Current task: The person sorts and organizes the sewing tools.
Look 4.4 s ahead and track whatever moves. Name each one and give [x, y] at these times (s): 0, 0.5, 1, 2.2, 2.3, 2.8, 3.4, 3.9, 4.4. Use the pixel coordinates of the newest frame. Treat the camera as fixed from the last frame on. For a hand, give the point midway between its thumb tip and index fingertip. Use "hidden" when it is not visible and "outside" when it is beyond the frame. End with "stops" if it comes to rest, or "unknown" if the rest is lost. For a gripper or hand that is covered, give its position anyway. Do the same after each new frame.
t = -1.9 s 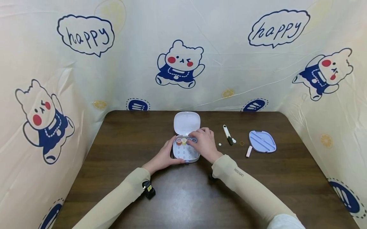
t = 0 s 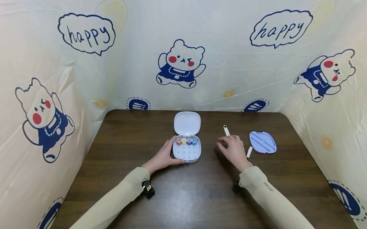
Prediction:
right hand: [213, 142] [224, 143] [235, 143] [259, 143] [259, 144] [262, 145] stops

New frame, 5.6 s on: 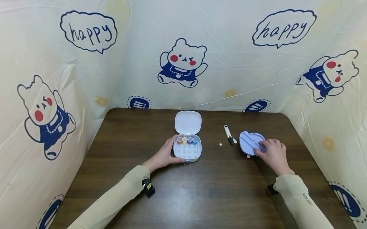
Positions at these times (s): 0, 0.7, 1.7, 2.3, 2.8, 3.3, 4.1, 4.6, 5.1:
lavender divided tray insert: [252, 143] [245, 145] [233, 145] [225, 145] [219, 147] [211, 146] [200, 147] [195, 146] [189, 146]
right hand: [252, 147] [245, 148] [233, 148] [225, 148] [218, 149] [211, 149] [200, 149] [194, 149] [189, 149]

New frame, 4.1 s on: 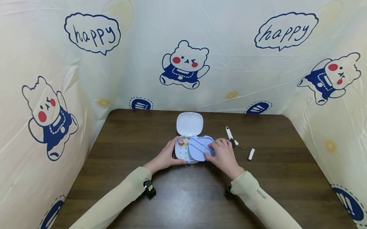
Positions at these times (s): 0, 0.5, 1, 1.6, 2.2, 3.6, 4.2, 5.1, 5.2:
lavender divided tray insert: [202, 148] [196, 148] [191, 148] stops
right hand: [201, 151] [196, 151] [191, 151] [188, 150] [188, 150] [187, 151] [188, 151] [205, 147] [207, 147]

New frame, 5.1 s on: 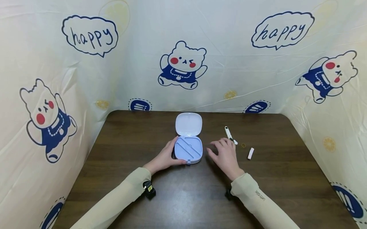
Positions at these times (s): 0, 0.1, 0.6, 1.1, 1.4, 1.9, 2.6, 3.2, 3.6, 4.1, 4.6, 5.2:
small white needle threader: [236, 142] [236, 142] [236, 142] [236, 142] [236, 142] [236, 142] [234, 141] [234, 141] [234, 140] [230, 140] [223, 140] [216, 141]
right hand: [204, 147] [206, 147] [219, 148] [228, 147] [231, 145] [233, 142] [232, 143] [232, 143] [232, 141] [227, 140] [221, 141] [213, 142]

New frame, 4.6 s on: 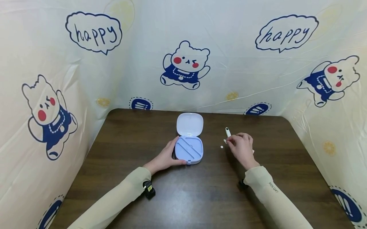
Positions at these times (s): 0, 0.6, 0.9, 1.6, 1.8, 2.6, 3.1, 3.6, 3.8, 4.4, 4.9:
small white needle threader: [225, 141] [217, 142] [214, 143] [207, 144] [204, 145] [197, 147] [192, 149] [188, 151] [186, 153] [184, 155] [184, 156]
right hand: [222, 142] [214, 142] [211, 143] [203, 145] [201, 146] [193, 148] [189, 150] [184, 153] [182, 155] stops

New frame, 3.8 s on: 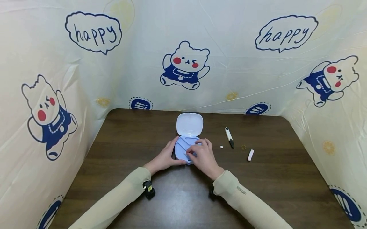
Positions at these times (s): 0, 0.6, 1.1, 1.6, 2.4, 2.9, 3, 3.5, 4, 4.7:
right hand: [182, 155] [180, 155] [180, 156] [180, 156] [193, 151] [207, 146] [209, 145] [217, 146] stops

